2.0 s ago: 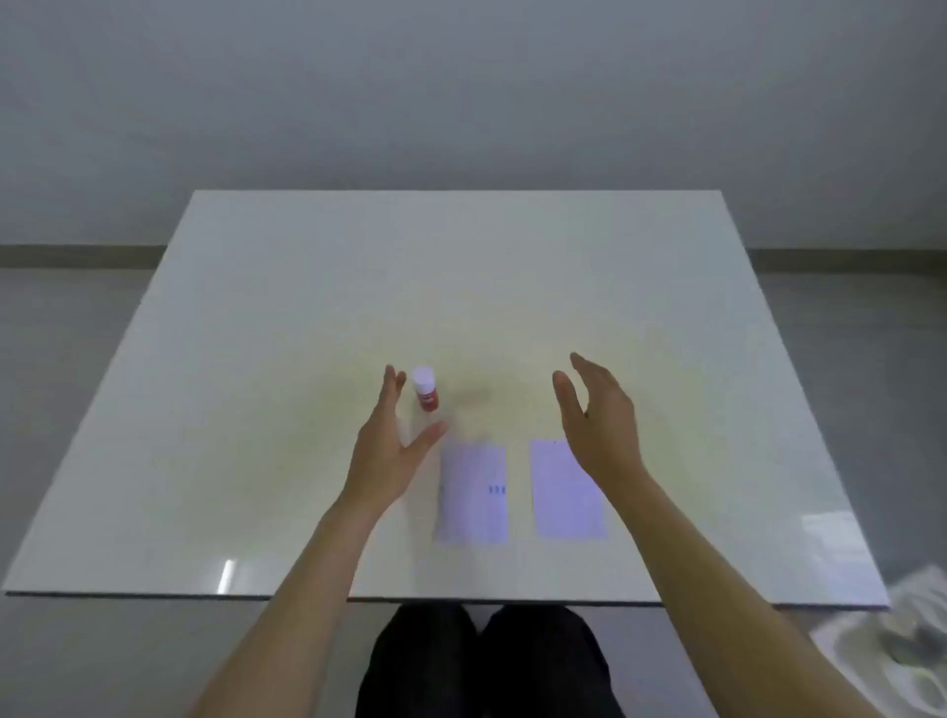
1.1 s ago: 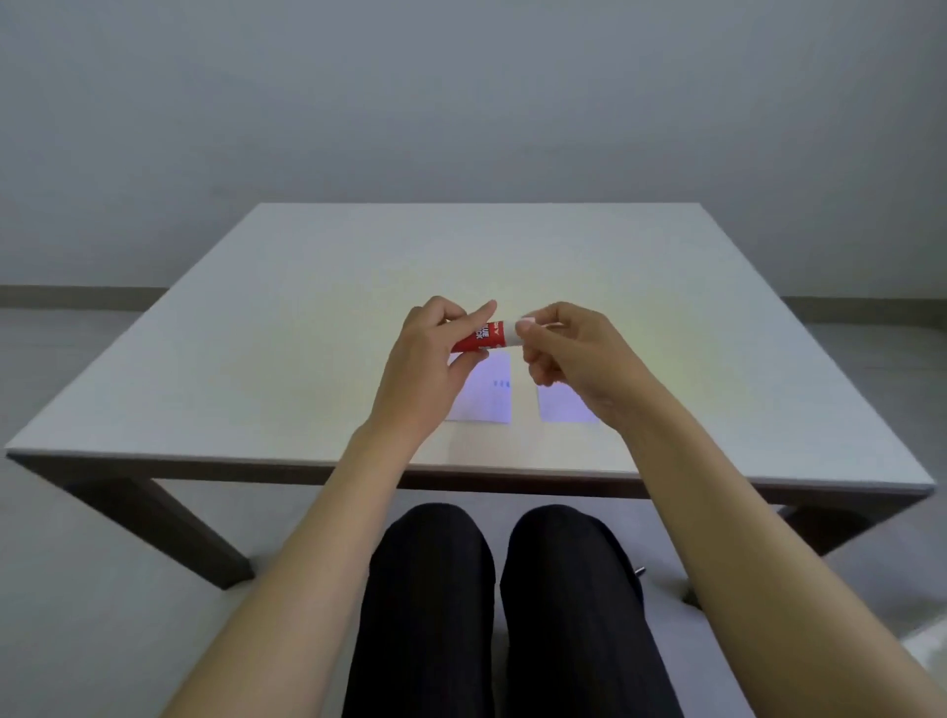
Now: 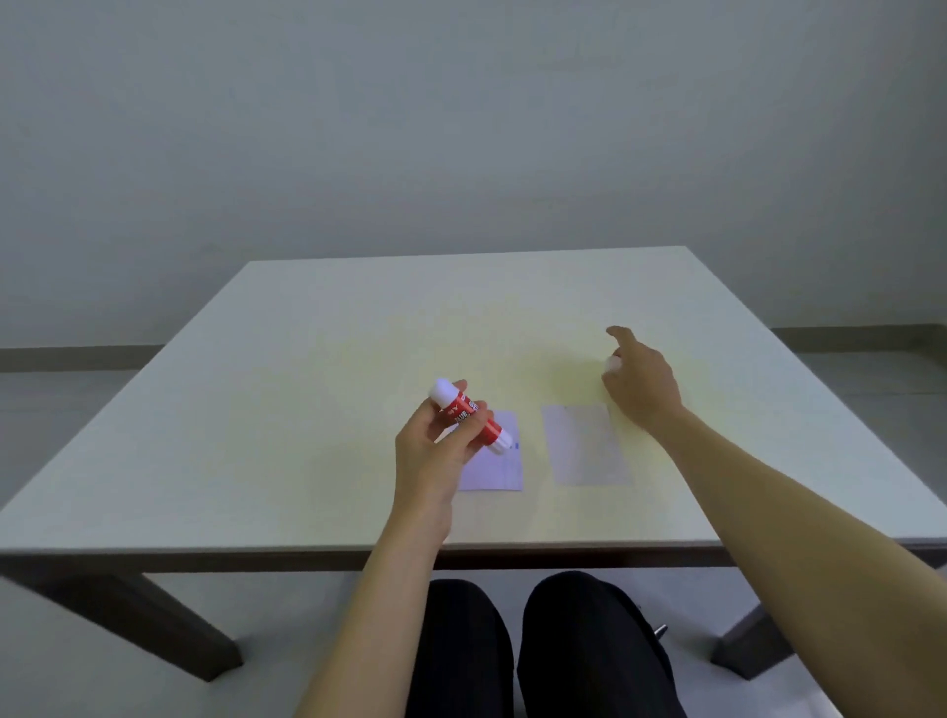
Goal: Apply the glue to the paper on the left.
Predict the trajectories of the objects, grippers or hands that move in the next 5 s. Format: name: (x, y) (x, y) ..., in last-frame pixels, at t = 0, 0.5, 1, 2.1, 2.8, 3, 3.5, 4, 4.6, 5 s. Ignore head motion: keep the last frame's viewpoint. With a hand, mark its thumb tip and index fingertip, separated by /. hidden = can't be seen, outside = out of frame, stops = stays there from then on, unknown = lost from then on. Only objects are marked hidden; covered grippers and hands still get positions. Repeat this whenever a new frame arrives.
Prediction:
red glue stick: (473, 417) (476, 408) (476, 404) (479, 416) (505, 399) (494, 403) (500, 409) (498, 434) (533, 441) (557, 434)
left hand: (485, 409)/(473, 389) (475, 390)/(471, 390) (484, 388)/(479, 381) (487, 397)/(485, 399) (463, 456)/(455, 392) (469, 469)/(462, 403) (471, 477)/(462, 402) stops
right hand: (621, 369)/(614, 331) (521, 426)/(512, 404) (521, 404)/(508, 400) (528, 390)/(507, 459) (502, 393)/(496, 395) (484, 402)/(482, 403) (488, 410)/(487, 413) (491, 435)/(487, 441) (527, 436)/(519, 445) (556, 431)/(546, 433)

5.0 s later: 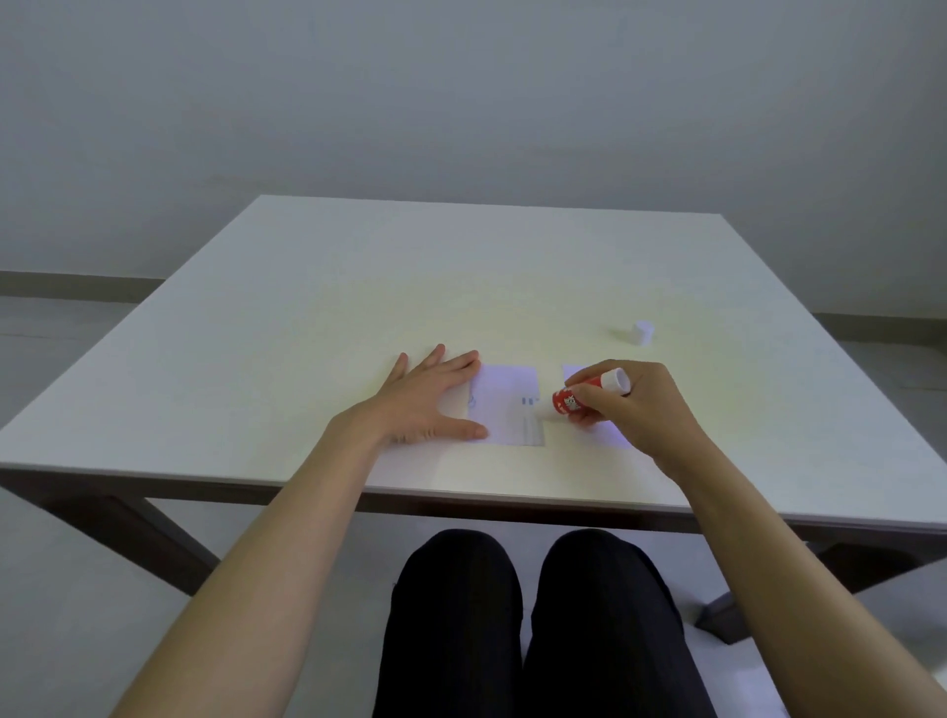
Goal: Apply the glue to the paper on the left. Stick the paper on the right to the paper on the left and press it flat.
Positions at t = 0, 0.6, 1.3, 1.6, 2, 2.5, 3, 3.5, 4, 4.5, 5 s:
red glue stick: (584, 392) (548, 375) (575, 364) (567, 368) (539, 364) (457, 307) stops
paper slip with printed text: (505, 404) (505, 404) (505, 404) (505, 404) (505, 404) (509, 403) (495, 443) (587, 349) (622, 366) (620, 391) (618, 399)
left hand: (486, 430)/(480, 356) (489, 438)/(480, 356) (488, 437)/(478, 352) (492, 413)/(477, 343) (538, 365)/(541, 352) (457, 293)/(455, 309) (459, 312)/(447, 313) (497, 338)/(508, 356) (578, 367)/(553, 350) (584, 392)/(558, 375) (584, 401)/(556, 384)
right hand: (583, 390)/(572, 391) (544, 374)/(533, 377) (565, 362)/(565, 356) (579, 366)/(569, 369) (551, 376)/(530, 384) (464, 464)/(487, 427) (489, 514)/(502, 513) (612, 379)/(609, 389) (657, 391)/(650, 398) (641, 409)/(654, 426) (643, 420)/(653, 431)

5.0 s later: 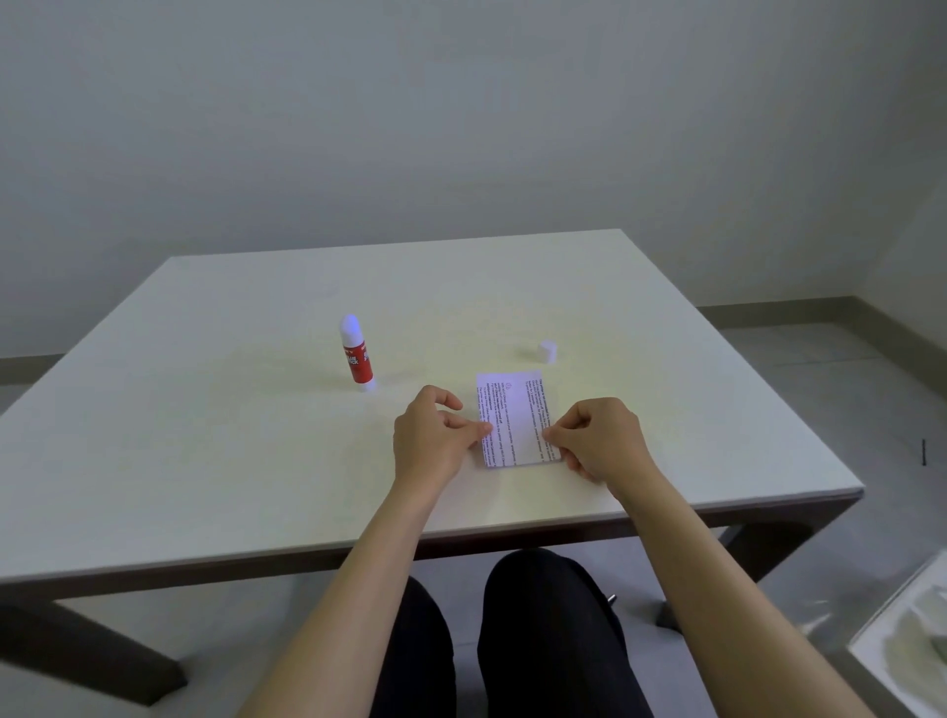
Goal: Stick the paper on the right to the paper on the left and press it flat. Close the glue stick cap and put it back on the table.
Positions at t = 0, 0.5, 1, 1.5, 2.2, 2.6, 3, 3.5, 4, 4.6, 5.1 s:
paper slip with printed text: (516, 419) (513, 426) (511, 426) (451, 424) stops
left hand: (491, 425)/(461, 412) (492, 427)/(473, 404) (503, 450)/(490, 389) (499, 449)/(487, 385) (505, 461)/(487, 386) (503, 462)/(487, 387) (502, 465)/(485, 387) (500, 464)/(485, 388) (499, 459)/(486, 387) (409, 450)/(399, 400) (363, 348)/(367, 364)
right hand: (549, 435)/(558, 444) (552, 429)/(543, 404) (519, 440)/(506, 400) (492, 450)/(480, 404) (498, 463)/(488, 410) (504, 484)/(489, 427) (516, 479)/(501, 426) (522, 421)/(525, 378) (485, 455)/(484, 408) (432, 457)/(426, 406) (431, 405)/(427, 378)

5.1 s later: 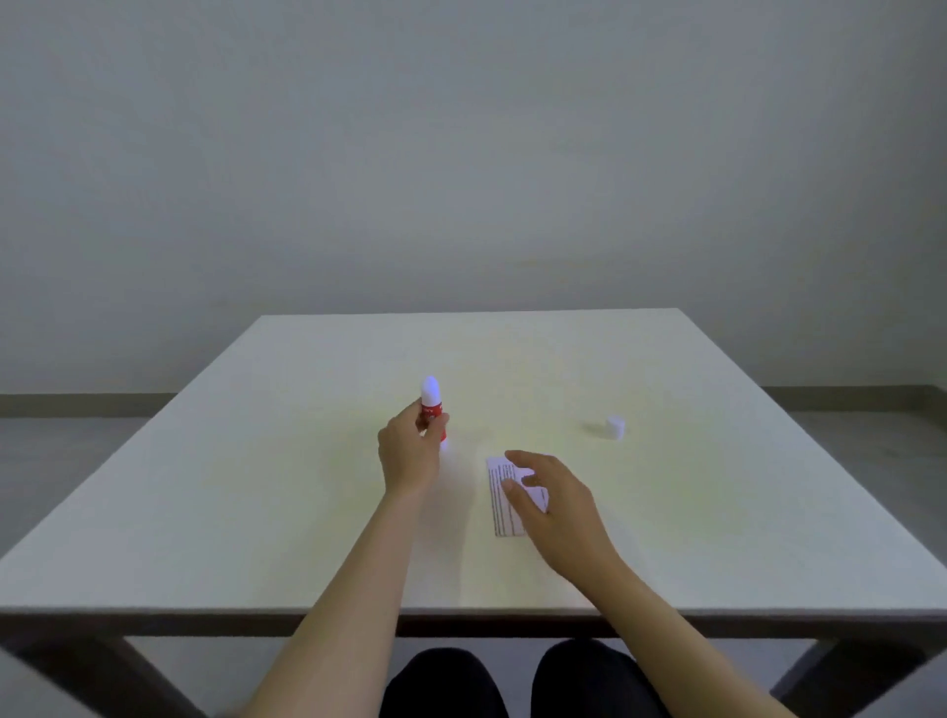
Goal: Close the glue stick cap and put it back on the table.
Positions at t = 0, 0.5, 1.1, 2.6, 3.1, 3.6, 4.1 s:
red glue stick: (434, 415) (497, 407) (516, 417) (472, 426) (485, 436) (483, 440) (450, 420)
white glue stick cap: (616, 428) (616, 428) (616, 428) (583, 437) (523, 407) (509, 423) (447, 388)
left hand: (441, 414)/(443, 429) (502, 399)/(511, 402) (522, 408)/(524, 406) (495, 431)/(480, 417) (511, 440)/(500, 413) (501, 435)/(494, 424) (456, 412)/(449, 416)
right hand: (508, 476)/(503, 448) (516, 421)/(500, 448) (529, 449)/(541, 448) (584, 440)/(576, 419) (529, 413)/(519, 386) (504, 406)/(514, 413) (556, 423)/(555, 407)

